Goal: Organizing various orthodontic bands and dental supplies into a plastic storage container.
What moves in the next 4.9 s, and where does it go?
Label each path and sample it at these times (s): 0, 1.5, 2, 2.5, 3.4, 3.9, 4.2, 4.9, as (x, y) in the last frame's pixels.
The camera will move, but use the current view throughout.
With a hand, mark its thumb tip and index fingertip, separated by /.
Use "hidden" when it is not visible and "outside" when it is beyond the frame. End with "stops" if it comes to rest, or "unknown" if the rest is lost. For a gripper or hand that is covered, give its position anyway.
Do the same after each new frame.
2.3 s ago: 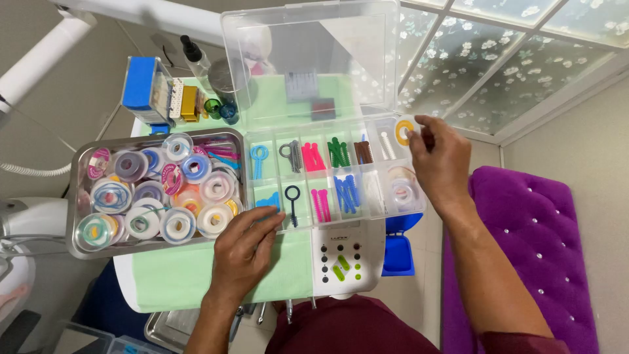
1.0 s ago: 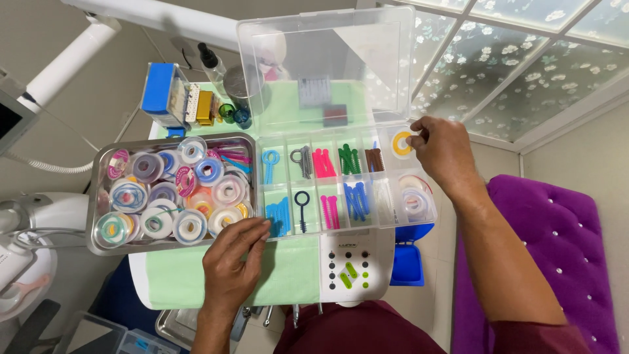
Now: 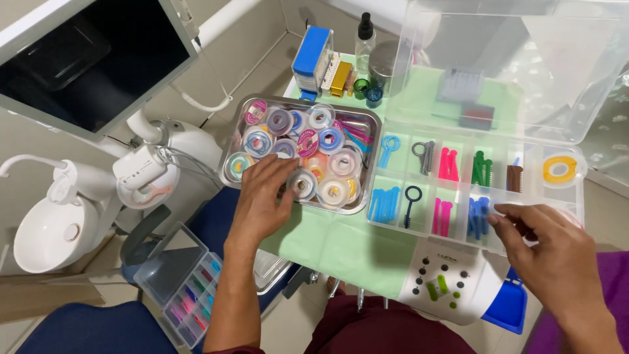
clear spool of blue elastic chain: (301, 185) (472, 217) (575, 224) (567, 221) (471, 214) (434, 212) (425, 214) (417, 213)
left hand: (293, 191)/(295, 161) (439, 234)/(448, 199) (413, 218)/(414, 190) (409, 219)/(410, 191) (376, 206)/(373, 189) (359, 201)/(354, 184) (342, 193)/(337, 178) (259, 171)/(249, 159)
right hand: (495, 218)/(503, 209) (473, 227)/(474, 205) (583, 223)/(601, 210) (560, 223)/(580, 208) (473, 214)/(481, 197) (427, 207)/(433, 202) (422, 211)/(437, 205) (455, 221)/(467, 219)

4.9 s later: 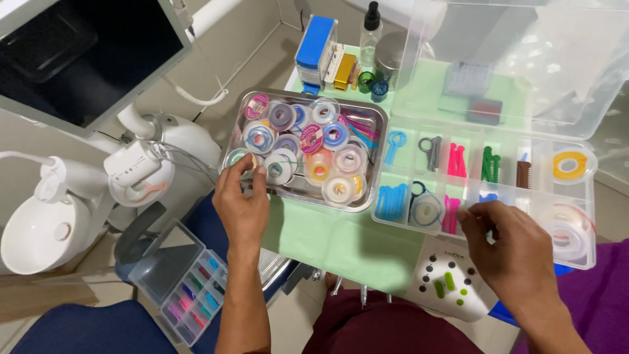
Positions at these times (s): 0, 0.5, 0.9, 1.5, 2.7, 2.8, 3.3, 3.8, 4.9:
white spool of green chain with pink label: (276, 169) (276, 171) (324, 181) (435, 209) (444, 212) (452, 206) (451, 214) (452, 226) (452, 238)
left hand: (260, 169)/(249, 157) (280, 185)/(272, 147) (324, 187)/(317, 156) (406, 224)/(412, 189) (440, 227)/(438, 184) (445, 234)/(441, 179) (428, 227)/(435, 187) (426, 224)/(440, 208) (434, 227)/(434, 203)
right hand: (463, 219)/(475, 217) (465, 218)/(476, 218) (440, 217)/(448, 209) (445, 221)/(440, 208) (450, 231)/(459, 220) (452, 233)/(459, 221) (458, 233)/(481, 215) (478, 217)/(459, 213) (448, 237)/(465, 210)

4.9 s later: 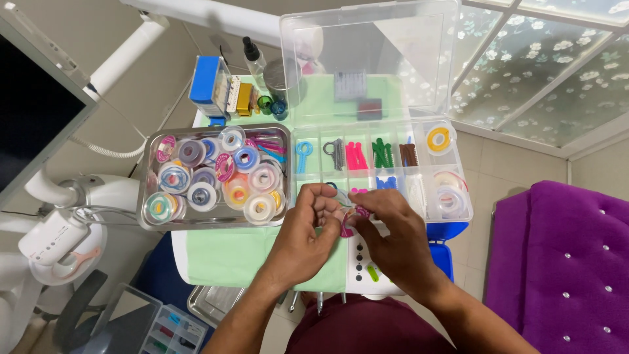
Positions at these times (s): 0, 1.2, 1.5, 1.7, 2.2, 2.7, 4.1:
white spool of green chain with pink label: (352, 221) (352, 217) (351, 217) (351, 218) (372, 207) (368, 214) (371, 208)
left hand: (339, 216)/(336, 195) (340, 211)/(331, 187) (340, 204)/(333, 184) (341, 202)/(330, 179) (353, 215)/(359, 192) (346, 209)/(348, 181) (357, 215)/(360, 191)
right hand: (352, 221)/(353, 195) (361, 212)/(361, 203) (360, 214)/(355, 202) (363, 213)/(354, 205) (374, 207)/(385, 184) (371, 211)/(385, 197) (369, 207)/(380, 187)

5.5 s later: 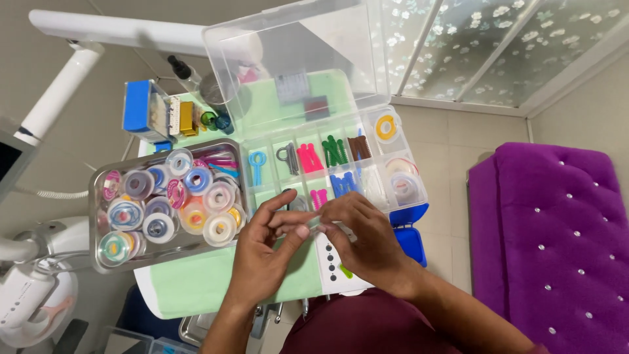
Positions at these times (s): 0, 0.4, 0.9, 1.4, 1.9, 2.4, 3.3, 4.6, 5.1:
white spool of green chain with pink label: (321, 226) (410, 130) (386, 124) (377, 126) stops
clear spool of red chain with yellow label: (400, 171) (400, 171) (400, 171) (400, 171) (395, 171) (371, 150) (337, 163) (339, 188) (332, 185)
left hand: (305, 229)/(295, 194) (255, 224)/(249, 200) (249, 224)/(245, 202) (284, 212)/(281, 191) (323, 200)/(320, 177) (352, 167)/(353, 138) (316, 164)/(330, 161) (326, 196)/(339, 164) (335, 193)/(320, 150)
right hand: (325, 224)/(329, 215) (424, 134)/(430, 125) (409, 124)/(407, 121) (404, 174)/(401, 154) (396, 168)/(404, 157) (385, 141)/(388, 133) (350, 160)/(342, 134) (342, 189)/(347, 167) (341, 180)/(352, 168)

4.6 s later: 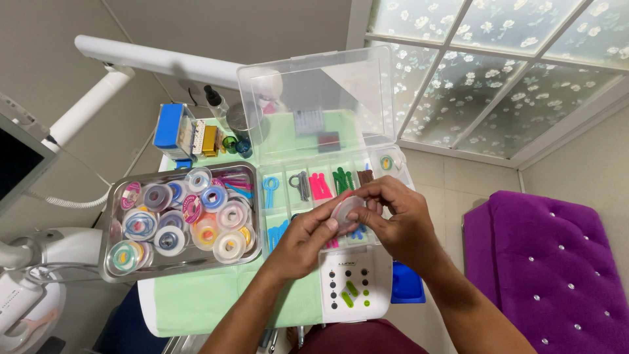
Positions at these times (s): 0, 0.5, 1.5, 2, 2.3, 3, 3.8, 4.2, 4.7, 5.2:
clear spool of red chain with yellow label: (348, 214) (342, 211) (334, 213) (332, 216) (335, 219) (336, 216) (336, 215) (341, 212) (348, 219) (345, 214)
left hand: (336, 221)/(349, 192) (344, 219)/(334, 179) (335, 219)/(336, 197) (329, 217)/(335, 199) (332, 219)/(337, 203) (333, 215)/(336, 197) (333, 213)/(338, 197) (339, 211)/(336, 192) (346, 221)/(340, 205) (343, 214)/(345, 199)
right hand: (350, 216)/(357, 196) (350, 207)/(362, 197) (344, 208)/(350, 195) (351, 213)/(354, 193) (351, 217)/(343, 196) (352, 220)/(356, 206) (357, 218)/(353, 200) (353, 226)/(349, 193) (359, 223)/(350, 203) (354, 221)/(356, 203)

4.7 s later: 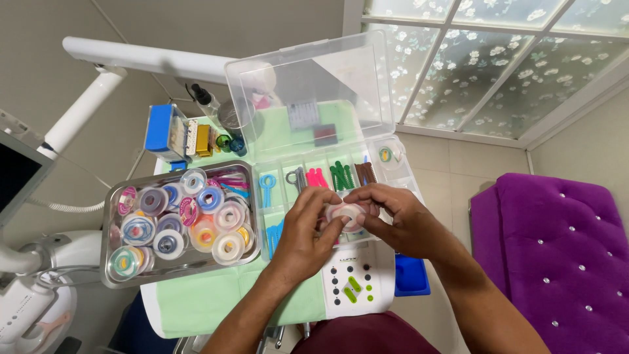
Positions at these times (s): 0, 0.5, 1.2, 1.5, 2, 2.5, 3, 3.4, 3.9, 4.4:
clear spool of red chain with yellow label: (347, 217) (343, 212) (345, 214) (344, 217) (345, 214) (346, 206) (345, 202) (345, 201) (354, 202) (364, 201)
left hand: (344, 220)/(338, 203) (341, 213)/(343, 197) (340, 209)/(346, 196) (342, 211)/(347, 199) (344, 208)/(349, 196) (341, 203)/(353, 192) (342, 200)/(344, 185) (348, 200)/(343, 182) (343, 197)/(348, 184) (344, 216)/(359, 204)
right hand: (358, 221)/(349, 200) (353, 219)/(354, 200) (353, 218)/(361, 199) (356, 217)/(359, 203) (366, 205)/(358, 200) (365, 195)/(362, 187) (363, 205)/(359, 193) (362, 206)/(362, 192) (370, 205)/(363, 185) (387, 213)/(378, 191)

